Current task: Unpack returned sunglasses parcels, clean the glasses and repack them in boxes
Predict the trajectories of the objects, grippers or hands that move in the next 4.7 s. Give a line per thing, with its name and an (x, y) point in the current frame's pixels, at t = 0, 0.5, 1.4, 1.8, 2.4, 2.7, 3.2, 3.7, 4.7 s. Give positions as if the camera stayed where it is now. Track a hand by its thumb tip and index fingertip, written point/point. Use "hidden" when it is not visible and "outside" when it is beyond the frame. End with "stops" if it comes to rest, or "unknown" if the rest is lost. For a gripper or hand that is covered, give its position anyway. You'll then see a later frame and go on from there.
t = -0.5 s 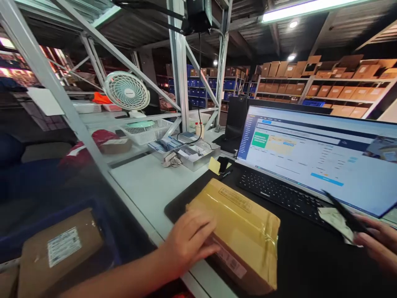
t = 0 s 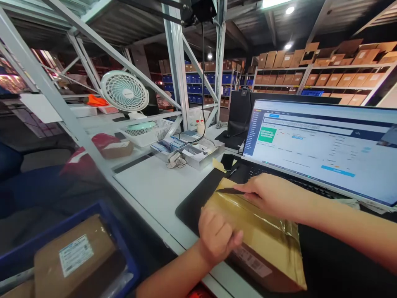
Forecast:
brown cardboard shipping box: (257, 236) (257, 231) (256, 233) (253, 238) (251, 224) (251, 221) (261, 228) (264, 233) (229, 246)
black utility knife: (232, 191) (258, 192) (241, 193) (234, 193) (317, 240) (341, 229) (321, 260) (307, 207) hidden
left hand: (238, 231)/(235, 231) (239, 226)/(242, 220) (238, 228)/(238, 228) (239, 231)/(236, 230) (240, 224)/(252, 212) (258, 235)/(253, 210) (261, 221)/(248, 215) (260, 229)/(246, 226) (207, 213)/(213, 191)
right hand: (248, 193)/(234, 191) (285, 208)/(261, 193) unknown

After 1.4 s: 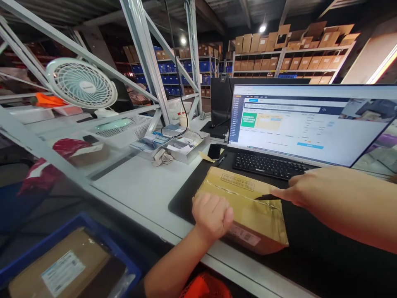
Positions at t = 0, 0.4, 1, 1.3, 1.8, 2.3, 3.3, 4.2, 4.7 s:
brown cardboard shipping box: (245, 211) (243, 216) (240, 204) (241, 202) (249, 206) (253, 209) (222, 227) (208, 197) (204, 199)
black utility knife: (229, 178) (222, 180) (296, 206) (313, 194) (300, 221) (287, 181) hidden (239, 217) (300, 185)
left hand: (229, 210)/(230, 210) (230, 212)/(228, 212) (230, 206)/(240, 193) (248, 212)/(241, 192) (249, 200)/(238, 197) (249, 206)/(237, 206) (199, 203)/(203, 181) (197, 183)/(195, 186) unknown

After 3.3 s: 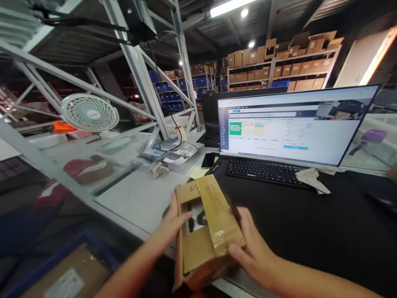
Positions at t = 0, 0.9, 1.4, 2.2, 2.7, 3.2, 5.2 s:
brown cardboard shipping box: (205, 232) (194, 204) (191, 206) (184, 209) (190, 209) (191, 208) (126, 186)
black utility knife: hidden (213, 219) (284, 185) hidden hidden hidden hidden
silver box sleeve with glasses picture: (197, 217) (197, 217) (197, 217) (197, 217) (197, 217) (197, 217) (286, 190)
left hand: (185, 210)/(190, 190) (181, 191)/(182, 195) unknown
right hand: (232, 238)/(230, 205) (231, 221)/(225, 211) (290, 187)/(287, 185) (219, 197)/(210, 188) (220, 220)/(206, 187) (204, 200)/(196, 182) (303, 198)/(287, 194)

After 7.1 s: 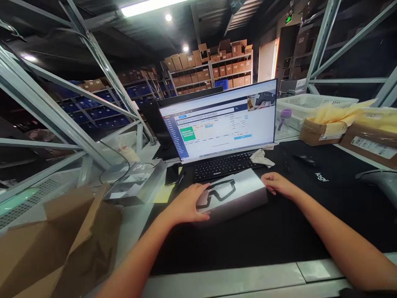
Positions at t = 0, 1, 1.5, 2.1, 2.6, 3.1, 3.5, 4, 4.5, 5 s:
silver box sleeve with glasses picture: (226, 196) (180, 211) (133, 220) (152, 199) (154, 206) stops
silver inner box tray: (256, 187) (255, 190) (247, 185) (225, 222) (215, 220) (227, 237) (227, 235) (225, 233) (224, 233) (227, 237)
white printed paper cards: hidden hidden hidden (206, 202) (206, 202) (210, 206) (202, 188) (232, 237) stops
left hand: (208, 218)/(212, 185) (172, 238)/(151, 206) (142, 225)/(116, 214) (146, 213)/(131, 177) (176, 234)/(171, 185) (203, 264)/(202, 268) (206, 263)/(202, 264) (206, 256)/(203, 262) (205, 257)/(205, 263) (207, 265)/(204, 269)
right hand: (259, 182)/(267, 187) (281, 203)/(266, 169) (261, 191)/(261, 167) (265, 232)/(252, 233) (279, 269)/(260, 279) (228, 199)/(206, 183) (203, 193)/(208, 196) (258, 206)/(262, 207) (257, 206)/(258, 205) (258, 207)/(259, 209)

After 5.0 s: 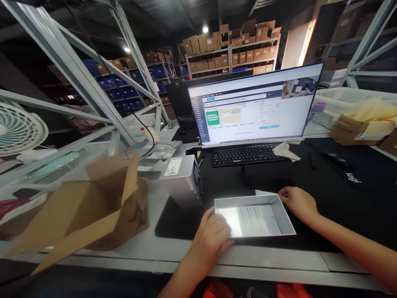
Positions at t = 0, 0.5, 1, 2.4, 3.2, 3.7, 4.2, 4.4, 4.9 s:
silver inner box tray: (254, 216) (248, 225) (229, 223) (254, 169) (257, 164) stops
small white packet: (265, 193) (271, 194) (272, 199) hidden hidden hidden hidden hidden hidden
black zippered glasses case: (267, 175) (267, 175) (267, 175) hidden (264, 196) (259, 199) (247, 186) (235, 166) (249, 173)
left hand: (232, 237)/(231, 240) (231, 238)/(230, 244) (209, 244)/(211, 245) (240, 182)/(241, 180) (257, 217)/(246, 178) (264, 224)/(251, 186) (242, 192)/(223, 170) (215, 149)/(227, 150) (230, 165)/(241, 164)

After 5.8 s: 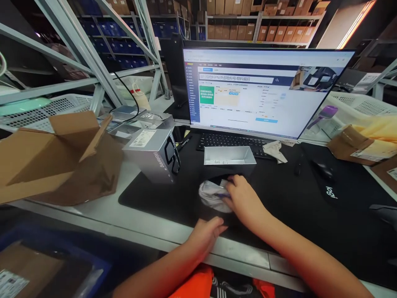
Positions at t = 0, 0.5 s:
black zippered glasses case: (222, 207) (215, 193)
sunglasses in white wrapping: (215, 195) (239, 177)
left hand: (226, 218)/(219, 220) (223, 206)/(225, 218)
right hand: (228, 196)/(226, 190) (244, 171)/(239, 167)

